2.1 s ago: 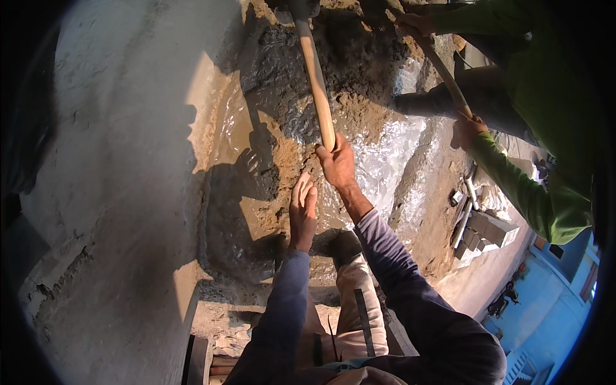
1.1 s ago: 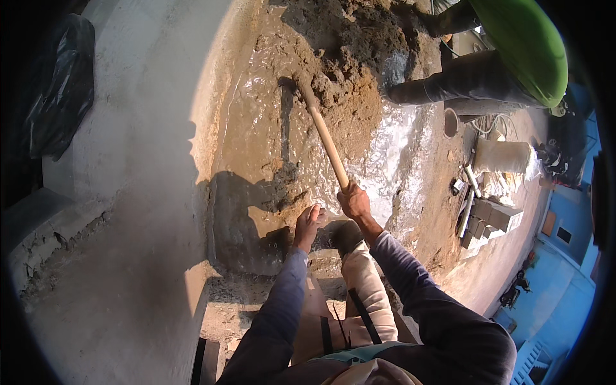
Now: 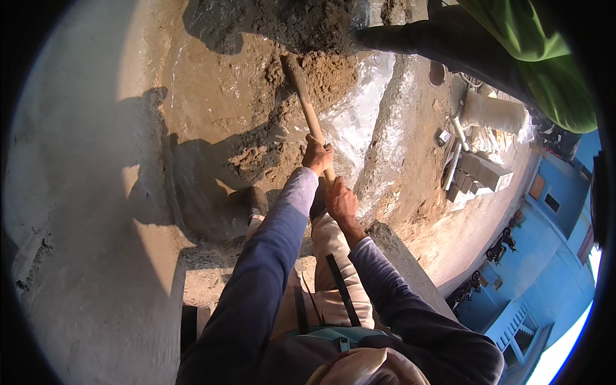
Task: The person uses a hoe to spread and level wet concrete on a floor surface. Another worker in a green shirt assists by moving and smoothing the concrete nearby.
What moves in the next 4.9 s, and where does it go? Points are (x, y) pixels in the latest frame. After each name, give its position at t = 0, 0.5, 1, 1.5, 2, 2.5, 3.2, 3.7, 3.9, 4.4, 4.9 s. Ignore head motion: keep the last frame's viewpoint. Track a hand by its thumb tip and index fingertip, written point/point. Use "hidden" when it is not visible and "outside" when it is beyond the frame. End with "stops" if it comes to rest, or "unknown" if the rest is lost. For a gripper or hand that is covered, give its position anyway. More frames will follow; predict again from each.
wooden-handled hoe: (312, 119) (277, 142) (281, 192) (312, 188) (360, 188) (363, 194) (367, 201) (401, 217) (403, 212) (403, 211) (398, 213)
left hand: (331, 142)/(315, 138) (304, 160)/(302, 167) (302, 197)/(299, 202) (327, 192)/(326, 197) (303, 192)/(298, 191) (200, 228)/(201, 227) (263, 198)/(262, 196) (232, 199)/(230, 197) (215, 196)/(216, 194) (195, 195)/(195, 192) (196, 188)/(197, 184)
right hand: (326, 190)/(337, 186) (321, 224)/(329, 221) (322, 261)/(329, 257) (354, 245)/(356, 242) (349, 251)/(351, 251) (347, 230)/(345, 232) (361, 238)/(362, 241) (383, 243)/(381, 245) (392, 237)/(393, 233) (397, 233)/(392, 232) (385, 236)/(384, 230)

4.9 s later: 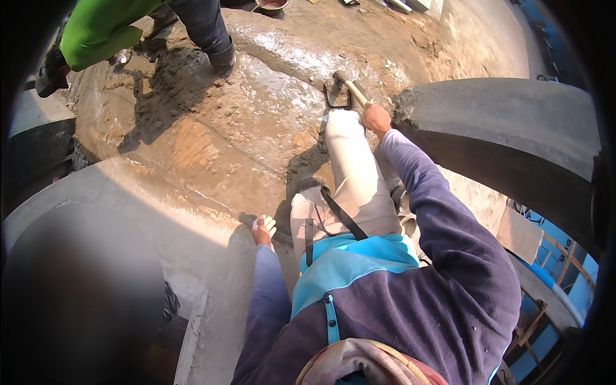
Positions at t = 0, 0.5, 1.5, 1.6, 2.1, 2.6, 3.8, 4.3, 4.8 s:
wooden-handled hoe: (354, 91) (354, 92) (354, 85) (349, 91) (358, 85) (356, 86) (203, 165) (230, 172) (203, 171)
left hand: (260, 216)/(263, 215) (269, 239)/(273, 238) (278, 245)/(281, 242) (283, 248)/(286, 245) (286, 240)/(290, 237) (280, 246)/(282, 244) (251, 200)/(254, 196) (241, 179)/(251, 175) (207, 161)/(212, 164)
right hand: (367, 111)/(367, 108) (366, 110)/(365, 108) (374, 99)/(374, 100) (374, 101)/(374, 102) (376, 106)/(377, 97) (373, 105)/(372, 95) (235, 176)/(236, 171) (271, 184)/(273, 175) (257, 171)/(256, 163)

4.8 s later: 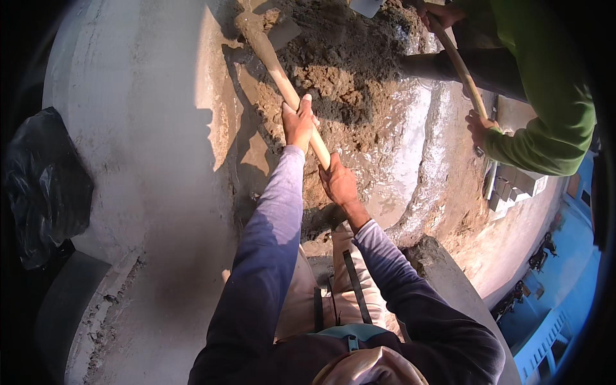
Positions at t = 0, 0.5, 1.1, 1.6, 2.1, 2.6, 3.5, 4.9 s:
wooden-handled hoe: (289, 94) (372, 186) (271, 150) (311, 151) (374, 224) (307, 208) (335, 82) (361, 150)
left hand: (312, 99)/(308, 105) (383, 193)/(379, 197) (289, 141)/(288, 151) (327, 163)/(324, 168) (388, 232)/(385, 234) (322, 210)/(321, 215) (305, 173)/(308, 175) (386, 159)/(380, 167)
right hand: (324, 170)/(335, 165) (386, 244)/(392, 242) (307, 197)/(313, 194) (343, 219)/(349, 215) (399, 275)/(402, 274) (336, 265)/(342, 258) (334, 131)/(345, 129) (363, 230)/(371, 223)

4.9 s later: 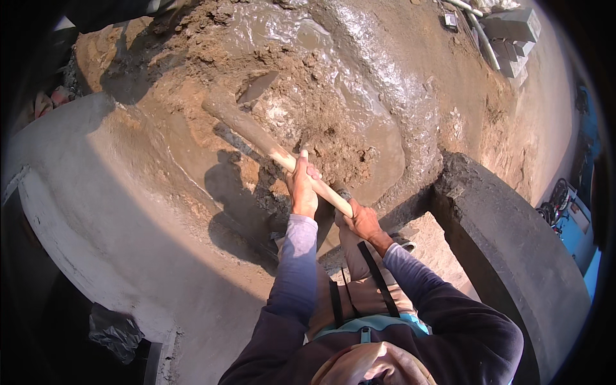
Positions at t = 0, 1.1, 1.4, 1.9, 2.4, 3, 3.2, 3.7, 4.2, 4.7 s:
wooden-handled hoe: (281, 156) (233, 131) (214, 179) (184, 125) (217, 169) (226, 119) (244, 171) (252, 204) (257, 164) (371, 201)
left hand: (302, 152)/(302, 163) (244, 125)/(242, 131) (223, 172)/(219, 171) (199, 124)/(192, 125) (238, 177)/(237, 175) (239, 163)/(249, 158) (246, 162)/(253, 167) (252, 191)/(257, 199) (264, 152)/(267, 160) (389, 201)/(387, 205)
right hand: (344, 216)/(348, 205) (229, 196)/(234, 192) (251, 240)/(255, 230) (203, 159)/(208, 151) (282, 215)/(286, 205) (257, 172)/(267, 161) (297, 229)/(303, 218) (310, 247)/(314, 238) (321, 222)/(325, 209) (396, 266)/(405, 259)

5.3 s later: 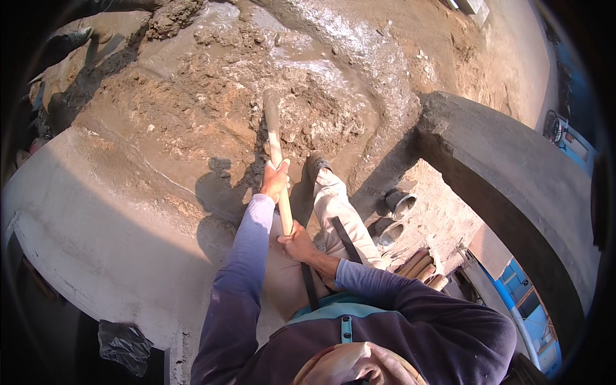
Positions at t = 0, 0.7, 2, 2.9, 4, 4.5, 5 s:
wooden-handled hoe: (277, 162) (276, 194) (360, 46) (351, 40) (346, 35) (334, 33) (348, 33)
left hand: (290, 159)/(283, 164) (284, 184)/(286, 189) outside outside unknown
right hand: (282, 236)/(284, 230) (321, 246)/(327, 235) (395, 42)/(399, 47) (374, 32)/(381, 35) (363, 34)/(372, 28) (340, 32)/(355, 39) (375, 46)/(379, 50)

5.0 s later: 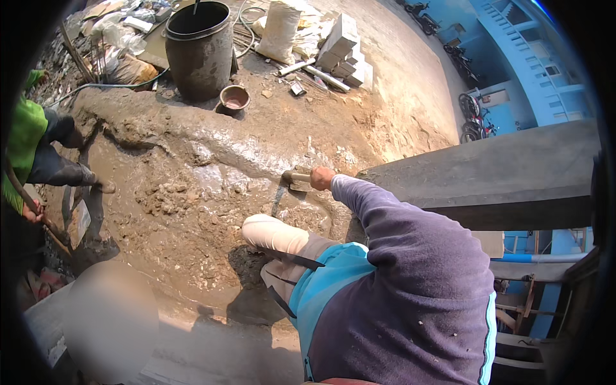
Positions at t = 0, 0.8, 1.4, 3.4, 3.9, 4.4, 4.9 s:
wooden-handled hoe: (300, 177) (310, 173) (310, 173) (200, 258) (279, 258) (211, 268) (267, 238)
right hand: (316, 179)/(318, 179) (328, 176)/(328, 176) (323, 172)/(326, 171) (237, 245)/(236, 240) (319, 235)/(312, 229) (257, 253)/(249, 250) (322, 223)/(317, 215)

